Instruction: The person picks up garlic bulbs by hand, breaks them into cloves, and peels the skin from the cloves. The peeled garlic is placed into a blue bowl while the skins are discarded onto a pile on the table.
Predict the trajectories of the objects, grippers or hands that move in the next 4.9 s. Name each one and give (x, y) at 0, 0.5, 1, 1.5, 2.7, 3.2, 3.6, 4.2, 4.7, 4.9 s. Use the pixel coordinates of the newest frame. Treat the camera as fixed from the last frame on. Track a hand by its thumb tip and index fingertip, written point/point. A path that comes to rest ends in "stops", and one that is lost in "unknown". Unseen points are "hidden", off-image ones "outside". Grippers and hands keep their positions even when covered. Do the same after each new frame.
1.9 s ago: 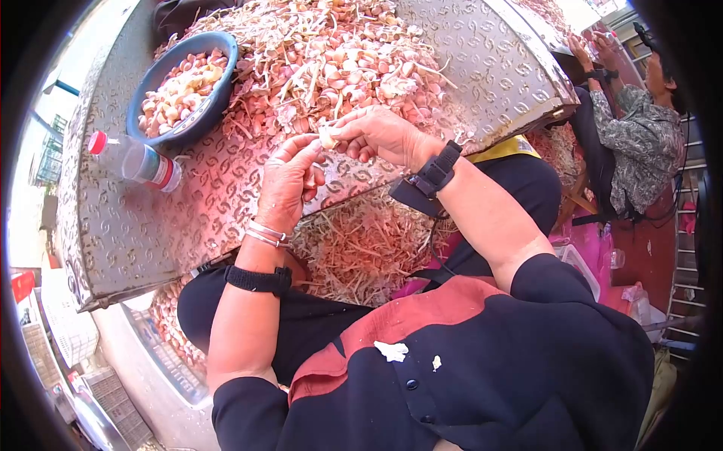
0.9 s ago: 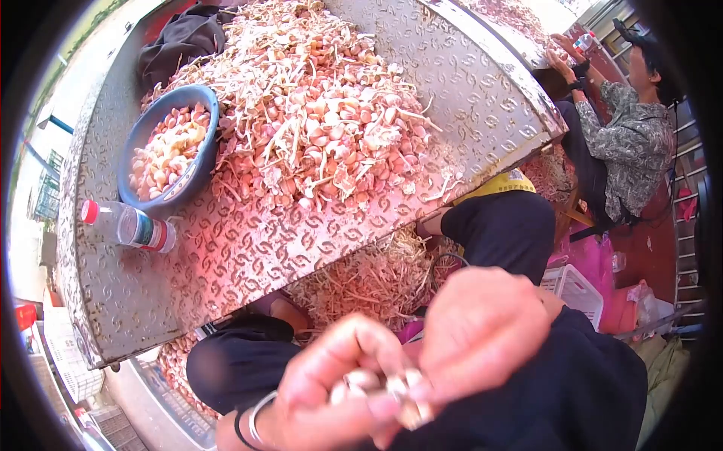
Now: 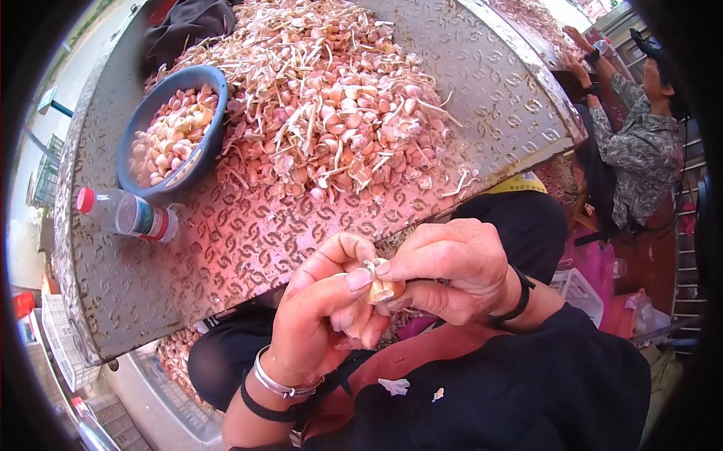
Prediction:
handful of garlic cloves: (348, 319) (343, 292) (329, 264) (329, 244) (274, 216) (161, 354) hidden hidden hidden hidden
pale garlic piece: (382, 284) (361, 261) (341, 243) hidden hidden hidden hidden hidden hidden hidden
pink garlic clove: hidden hidden hidden hidden (373, 243) (356, 264) (343, 290) (381, 293) (371, 282) (370, 285)
left hand: (361, 272)/(373, 258) (346, 258)/(346, 248) (322, 236)/(330, 239) (309, 217)/(327, 218) (269, 194)/(262, 183) (145, 342)/(139, 332) (156, 368)/(148, 362) (373, 286)/(371, 276) (361, 292)/(365, 271) (374, 298)/(365, 264)
right hand: (395, 298)/(389, 277) (369, 258)/(357, 248) (344, 243)/(339, 226) (421, 198)/(420, 182) (378, 244)/(363, 234) (360, 267)/(346, 255) (351, 298)/(330, 277) (394, 291)/(381, 284) (384, 279)/(371, 272) (388, 290)/(384, 283)

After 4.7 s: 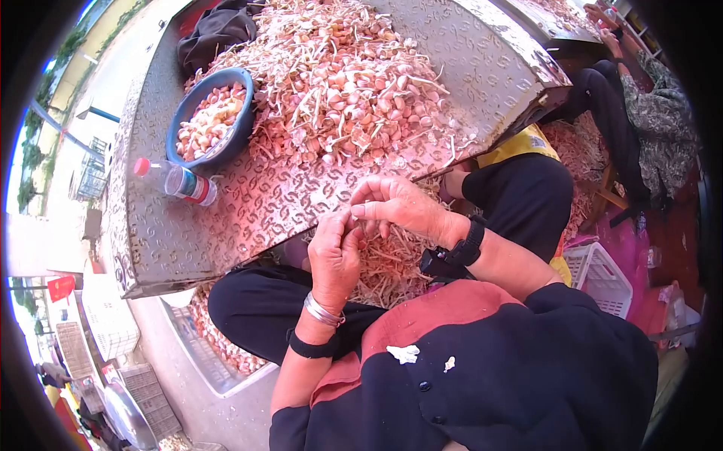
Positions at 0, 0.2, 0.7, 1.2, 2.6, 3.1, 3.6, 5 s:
pink garlic clove: (354, 216) (352, 218) (360, 228) (367, 226) hidden hidden hidden hidden
left hand: (349, 228)/(351, 209) (359, 233)/(349, 201) (368, 236)/(367, 208) (370, 225)/(364, 218) outside (374, 188)/(388, 191) (350, 180)/(353, 176) (361, 170)/(365, 167)
right hand: (359, 209)/(352, 206) (364, 220)/(362, 216) (372, 228)/(371, 227) (380, 214)/(377, 212) (395, 214)/(374, 198) (415, 165)/(411, 141) (431, 159)/(431, 150) (374, 172)/(374, 165)

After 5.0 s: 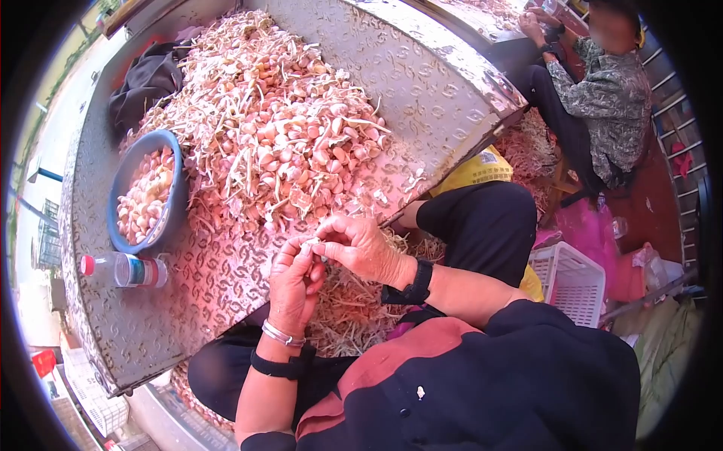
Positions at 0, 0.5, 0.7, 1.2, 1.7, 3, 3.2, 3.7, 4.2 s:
slender white garlic clove: (311, 245) (310, 256) (357, 329) (358, 343) (359, 358) (303, 238) hidden hidden hidden
small pink garlic clove: hidden hidden hidden hidden hidden (340, 180) (313, 234) (319, 238) hidden
left hand: (306, 246)/(309, 241) (300, 253)/(307, 252) (346, 332)/(361, 318) outside (344, 357)/(369, 347) (295, 236)/(298, 225) (302, 234)/(306, 226) (313, 237)/(319, 237) (296, 231)/(300, 226)
right hand: (321, 247)/(319, 238) (364, 204)/(359, 197) (344, 195)/(340, 191) (349, 198)/(346, 187) (352, 178)/(347, 170) (351, 181)/(342, 167) (319, 235)/(307, 222) (325, 245)/(317, 231) (352, 177)/(348, 171)

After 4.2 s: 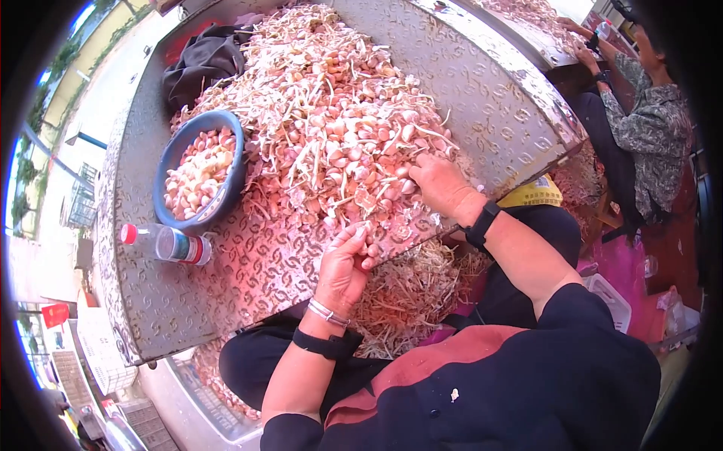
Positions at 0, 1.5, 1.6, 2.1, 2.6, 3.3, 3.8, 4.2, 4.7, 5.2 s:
papery garlic piece: hidden (393, 253) (393, 252) (389, 252) (416, 305) (389, 266) (374, 245) hidden hidden hidden
small pale garlic clove: hidden (437, 195) (437, 195) (437, 195) (437, 195) (437, 195) (437, 195) (419, 208) (392, 227) hidden
handful of garlic cloves: hidden hidden hidden hidden (389, 293) (367, 266) (356, 252) (363, 263) (375, 261) (368, 261)
left hand: (360, 231)/(365, 226) (382, 242)/(383, 241) (381, 243)/(386, 240) (379, 245)/(387, 239) (401, 302)/(414, 279) (420, 411)/(445, 374) (368, 245)/(369, 240) (359, 235)/(374, 238) (363, 233)/(388, 235) (359, 233)/(371, 237)
right hand: (418, 185)/(415, 178) (388, 241)/(382, 237) (389, 239)/(388, 241) (390, 246)/(387, 238) (432, 311)/(431, 303) (487, 370)/(479, 372) (391, 254)/(388, 240) (435, 195)/(432, 187) (398, 228)/(389, 221) (434, 180)/(428, 167)

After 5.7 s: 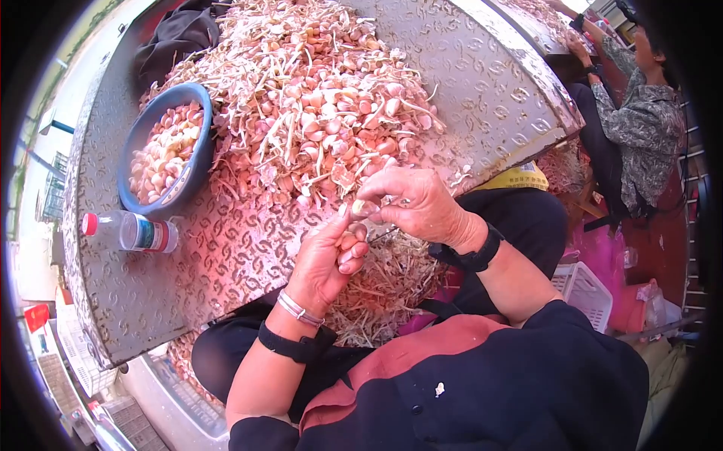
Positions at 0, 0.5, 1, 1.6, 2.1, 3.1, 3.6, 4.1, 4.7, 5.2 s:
handful of garlic cloves: (351, 245) (340, 323) (333, 297) (328, 274) (317, 247) (250, 216) (274, 223) (164, 390) hidden hidden
yellowish garlic clove: (363, 209) (371, 296) (354, 263) (340, 236) (320, 227) hidden hidden hidden hidden hidden
round garlic piece: hidden hidden hidden hidden hidden (429, 124) (415, 106) (369, 193) (337, 278) (336, 258)
left hand: (342, 212)/(359, 216) (354, 280)/(374, 271) outside/(436, 423) (323, 231)/(341, 218) (296, 213)/(333, 205) (240, 195)/(249, 177) (261, 199)/(274, 188) (148, 381)/(147, 369) (239, 371)/(229, 355) (338, 257)/(335, 247)
right hand: (376, 210)/(366, 193) (396, 296)/(386, 281) (476, 443)/(481, 435) (356, 237)/(345, 216) (369, 195)/(363, 182) (427, 120)/(423, 111) (411, 117)/(406, 116) (372, 201)/(365, 199) (344, 290)/(334, 283) (348, 264)/(344, 270)

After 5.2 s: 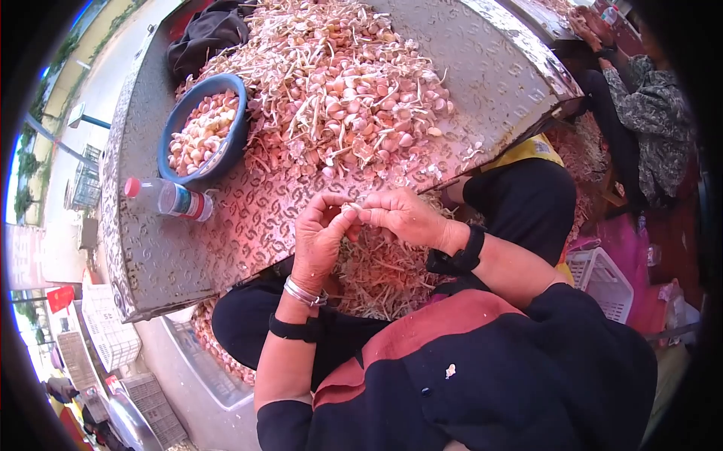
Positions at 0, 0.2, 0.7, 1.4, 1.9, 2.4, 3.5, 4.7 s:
round garlic piece: (350, 211) (335, 187) (328, 175) hidden hidden hidden hidden hidden
garlic piece with stem: hidden hidden hidden (332, 176) (327, 196) (313, 194) hidden hidden
left hand: (352, 209)/(350, 201) (336, 186)/(335, 180) (337, 182)/(325, 171) (318, 173)/(321, 167) (318, 176)/(324, 177) (309, 179)/(313, 166) (372, 186)/(370, 178) (373, 220)/(381, 221)
right hand: (360, 216)/(358, 224) (346, 190)/(346, 201) (337, 171)/(338, 187) (341, 171)/(337, 188) (341, 206)/(340, 214) (366, 207)/(355, 207) (385, 182)/(383, 178) (427, 146)/(421, 147)

